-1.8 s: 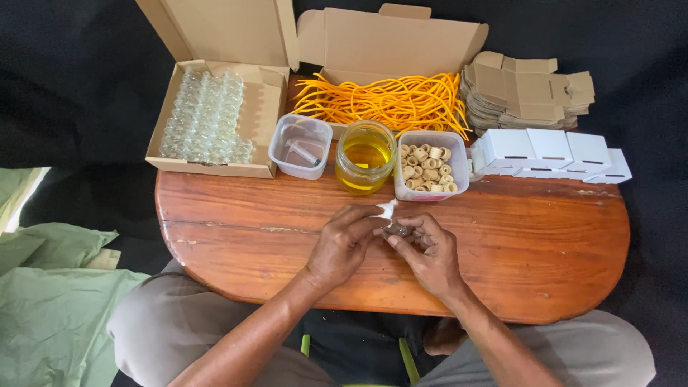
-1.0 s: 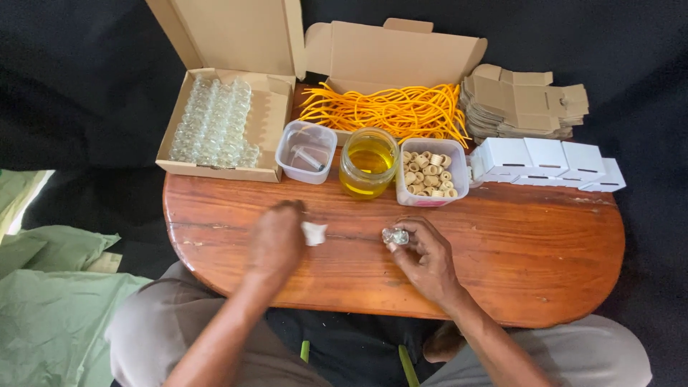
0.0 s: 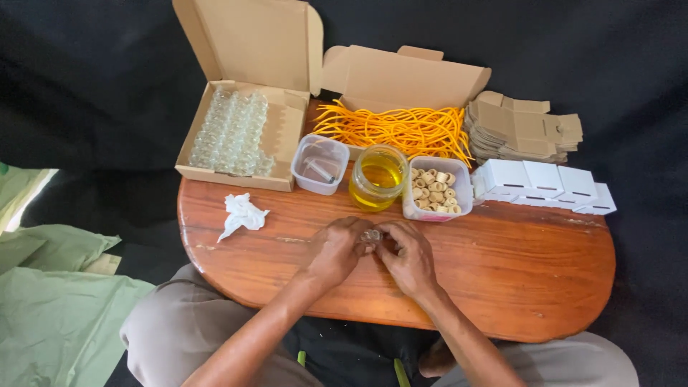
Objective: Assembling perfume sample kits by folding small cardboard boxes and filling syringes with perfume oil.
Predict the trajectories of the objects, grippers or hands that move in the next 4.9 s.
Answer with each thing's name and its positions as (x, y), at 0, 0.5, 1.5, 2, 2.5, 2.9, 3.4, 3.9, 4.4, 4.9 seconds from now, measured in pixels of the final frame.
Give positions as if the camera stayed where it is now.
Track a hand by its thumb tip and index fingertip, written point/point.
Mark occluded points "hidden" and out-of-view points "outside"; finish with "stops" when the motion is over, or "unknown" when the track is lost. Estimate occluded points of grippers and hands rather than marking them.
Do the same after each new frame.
small clear glass bottle: (371, 236) (370, 230) (371, 231) (372, 230) (372, 228) (371, 229) (366, 215) (384, 217) (384, 214) (378, 214)
clear plastic syringe: (320, 171) (320, 171) (320, 171) (320, 171) (320, 171) (314, 164) (306, 155) (387, 137) (389, 149) (384, 154)
left hand: (365, 249)/(371, 230) (366, 237)/(372, 224) (372, 237)/(374, 224) (370, 238)/(373, 221) (371, 238)/(376, 222) (368, 239)/(368, 229) (363, 224)/(362, 213) (379, 226)/(378, 211) (378, 221)/(377, 211) (367, 171)/(368, 153)
right hand: (374, 248)/(375, 234) (388, 244)/(383, 227) (388, 235)/(386, 231) (392, 231)/(388, 236) (362, 239)/(355, 231) (317, 172)/(314, 164) (319, 155)/(315, 151) (389, 155)/(385, 114) (391, 152)/(396, 132) (387, 156)/(394, 142)

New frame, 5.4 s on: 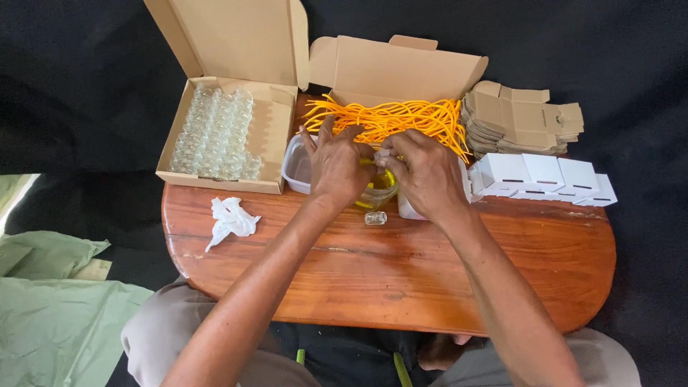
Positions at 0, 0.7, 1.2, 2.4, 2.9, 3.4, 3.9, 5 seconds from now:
clear plastic syringe: (383, 157) (382, 155) (386, 155) (390, 147) (395, 152) (408, 154) (408, 153) (449, 197)
left hand: (373, 169)/(374, 157) (372, 168)/(372, 161) (374, 169)/(372, 163) (375, 167)/(375, 156) (340, 225)/(349, 211) unknown
right hand: (384, 163)/(384, 150) (391, 153)/(390, 147) (397, 143)/(400, 136) (392, 164)/(408, 103) (395, 159)/(418, 103) (411, 161)/(436, 105) (412, 160)/(442, 104) (451, 204)/(496, 152)

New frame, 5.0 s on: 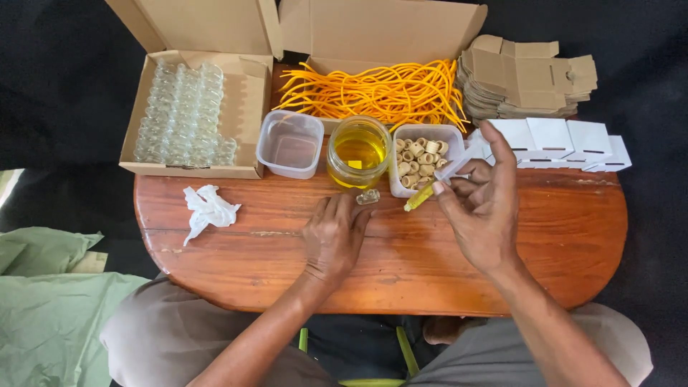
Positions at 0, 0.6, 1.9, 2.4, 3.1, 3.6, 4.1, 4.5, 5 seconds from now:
small clear glass bottle: (368, 198) (375, 198) (399, 221) stops
left hand: (371, 211)/(359, 197) (372, 208)/(367, 193) (401, 232)/(401, 221) (401, 233)/(402, 217) stops
right hand: (443, 186)/(494, 123) (441, 187)/(488, 129) (438, 193)/(480, 136) (437, 194)/(477, 137) (431, 196)/(466, 139) stops

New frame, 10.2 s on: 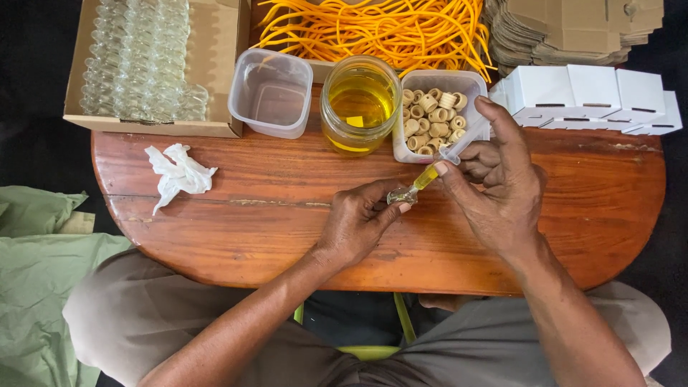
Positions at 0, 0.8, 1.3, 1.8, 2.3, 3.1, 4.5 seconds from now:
right hand: (440, 168)/(483, 102) (441, 167)/(483, 103) (439, 168)/(491, 96) (441, 167)/(483, 102) (440, 167)/(484, 102) (441, 167)/(477, 105) (439, 167)/(498, 95)

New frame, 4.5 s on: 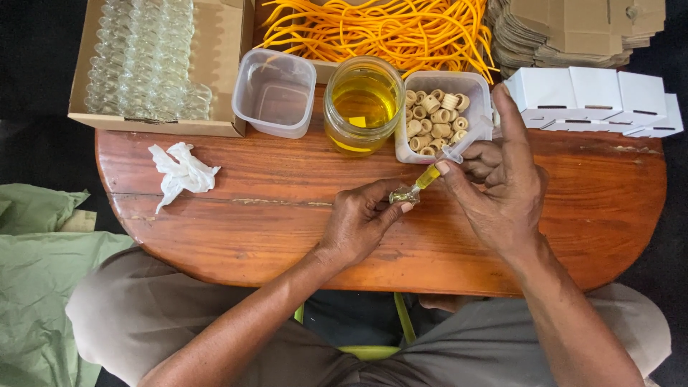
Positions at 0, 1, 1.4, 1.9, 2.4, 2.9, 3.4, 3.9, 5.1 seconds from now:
right hand: (441, 166)/(501, 94) (442, 166)/(492, 97) (441, 165)/(475, 104) stops

